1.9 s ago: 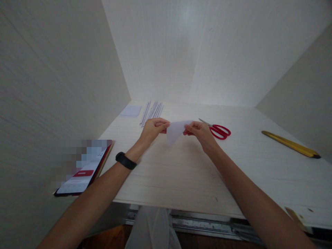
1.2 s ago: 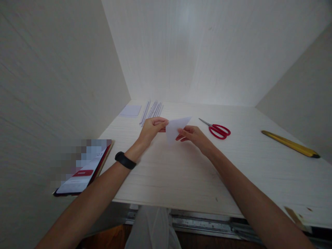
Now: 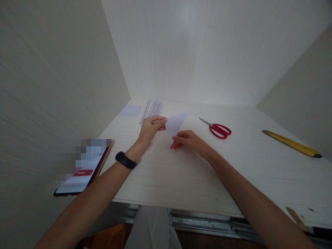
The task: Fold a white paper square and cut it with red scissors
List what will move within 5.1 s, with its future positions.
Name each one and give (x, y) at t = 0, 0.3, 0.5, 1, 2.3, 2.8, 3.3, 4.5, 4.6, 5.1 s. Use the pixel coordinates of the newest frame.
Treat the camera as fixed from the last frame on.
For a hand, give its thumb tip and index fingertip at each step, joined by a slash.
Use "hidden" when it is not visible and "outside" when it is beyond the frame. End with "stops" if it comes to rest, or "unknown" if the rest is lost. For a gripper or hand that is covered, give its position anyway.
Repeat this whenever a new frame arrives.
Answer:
left hand: (169, 119)/(167, 120) (169, 118)/(167, 120) (168, 118)/(166, 119) (166, 117)/(165, 118) (175, 124)/(175, 123) (174, 124)/(170, 124) (177, 126)/(170, 128) (174, 124)/(168, 125) (173, 123)/(168, 125) (177, 128)/(174, 124)
right hand: (171, 137)/(172, 143) (172, 135)/(174, 142) (171, 136)/(173, 144) (172, 134)/(175, 142) (182, 126)/(182, 132) (180, 126)/(181, 131) (179, 126)/(179, 126) (183, 128)/(179, 127) (182, 128)/(179, 126) (179, 129)/(178, 128)

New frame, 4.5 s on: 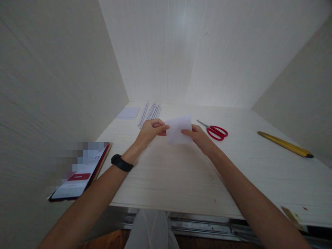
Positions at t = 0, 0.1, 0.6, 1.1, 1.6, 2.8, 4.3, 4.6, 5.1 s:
white paper square: (178, 130) (178, 129) (176, 130) (175, 131) (174, 133) (165, 120) (167, 123) (159, 119) (150, 113)
red-handled scissors: (213, 131) (213, 131) (213, 131) (213, 131) (213, 131) (211, 129) (188, 126) (188, 125) (194, 132)
left hand: (172, 126)/(166, 128) (172, 125)/(166, 127) (175, 130)/(172, 126) (174, 130)/(174, 128) (175, 132)/(174, 131) (164, 118)/(160, 121) (166, 123)/(167, 120) (157, 115)/(157, 114) (147, 109)/(146, 108)
right hand: (181, 131)/(177, 129) (180, 130)/(177, 128) (178, 131)/(176, 130) (181, 124)/(179, 129) (184, 122)/(183, 128) (214, 130)/(215, 130) (178, 127)/(184, 130) (181, 124)/(184, 131) (186, 134)/(188, 139)

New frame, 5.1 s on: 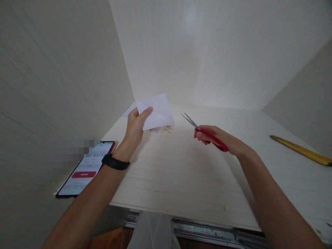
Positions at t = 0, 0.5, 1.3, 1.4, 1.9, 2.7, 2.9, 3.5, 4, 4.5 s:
red-handled scissors: (204, 133) (199, 138) stops
left hand: (154, 108)/(152, 107) (157, 112)/(156, 110) (158, 113)/(156, 113) (157, 113)/(156, 112) (157, 111)/(156, 111) stops
right hand: (194, 135)/(195, 140) (189, 141)/(196, 148) (189, 140)/(196, 148) (189, 140)/(196, 148) (188, 141)/(195, 149) (189, 142)/(195, 148) (190, 142)/(195, 148) (191, 144)/(199, 149) stops

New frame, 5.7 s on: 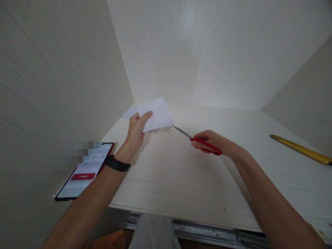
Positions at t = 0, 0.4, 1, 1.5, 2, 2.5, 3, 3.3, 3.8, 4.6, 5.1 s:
white paper square: (156, 115) (156, 114) (156, 115) (156, 114) (155, 115) (163, 122) (166, 126) (168, 126) (169, 129) (173, 132) (177, 140)
red-handled scissors: (198, 140) (197, 140) (197, 140) (197, 139) (197, 139) (202, 134) (200, 134) (199, 134) (198, 134) (199, 137) (212, 134)
left hand: (154, 112)/(152, 111) (154, 112)/(152, 110) (154, 113)/(152, 110) (154, 112)/(153, 110) (153, 113)/(151, 110) (162, 119)/(161, 117) (167, 123)/(166, 121) (169, 124)/(167, 122) (171, 131)/(170, 125) (174, 133)/(172, 129) (179, 140)/(179, 133)
right hand: (190, 145)/(202, 150) (190, 146)/(202, 150) (190, 146)/(201, 150) (190, 145)/(202, 150) (190, 145)/(202, 149) (202, 136)/(204, 138) (201, 136)/(202, 134) (199, 135)/(201, 134) (198, 136)/(200, 134) (196, 129)/(194, 130) (179, 137)/(182, 139)

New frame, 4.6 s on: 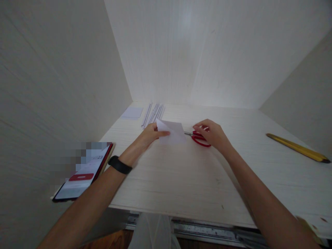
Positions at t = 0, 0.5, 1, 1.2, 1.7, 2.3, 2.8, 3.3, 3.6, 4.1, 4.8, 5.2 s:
white paper square: (172, 132) (175, 140) (179, 136) (180, 135) (181, 135) (180, 135) (181, 138) (185, 145) (185, 146) (185, 148) (185, 151) (179, 138)
red-handled scissors: (197, 137) (211, 134) stops
left hand: (172, 133)/(171, 128) (177, 140)/(177, 133) (175, 126)/(178, 132) (178, 134)/(180, 134) (178, 141)/(178, 137) (178, 142)/(178, 137) (179, 145)/(179, 140) (180, 149)/(181, 143) (180, 151)/(181, 143) (180, 152)/(182, 147) (178, 154)/(181, 151) (177, 144)/(177, 140)
right hand: (195, 128)/(193, 130) (177, 137)/(180, 139) (180, 133)/(186, 135) (181, 131)/(187, 134) (183, 131)/(184, 132) (182, 132)/(185, 135) (183, 131)/(185, 134) (182, 132)/(183, 134) (182, 131)/(184, 135) (182, 131)/(185, 134) (185, 130)/(187, 134) (182, 133)/(184, 135)

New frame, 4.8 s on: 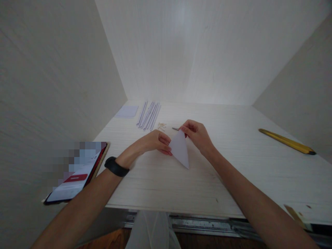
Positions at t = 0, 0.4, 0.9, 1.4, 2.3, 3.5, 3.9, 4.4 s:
white paper square: (179, 148) (174, 135) (173, 131) (172, 129) (169, 123) (174, 125) (169, 129) (168, 126)
left hand: (173, 151)/(176, 148) (171, 142)/(172, 137) (171, 138)/(169, 135) (171, 136)/(168, 134) (168, 131)/(164, 128) (169, 126)/(171, 129) (173, 133)/(171, 131) (170, 129)/(167, 128)
right hand: (180, 127)/(182, 131) (177, 131)/(179, 133) (178, 132)/(180, 133) (179, 132)/(180, 134) (180, 132)/(182, 134) (180, 128)/(183, 134) (175, 133)/(180, 138) (176, 133)/(177, 135)

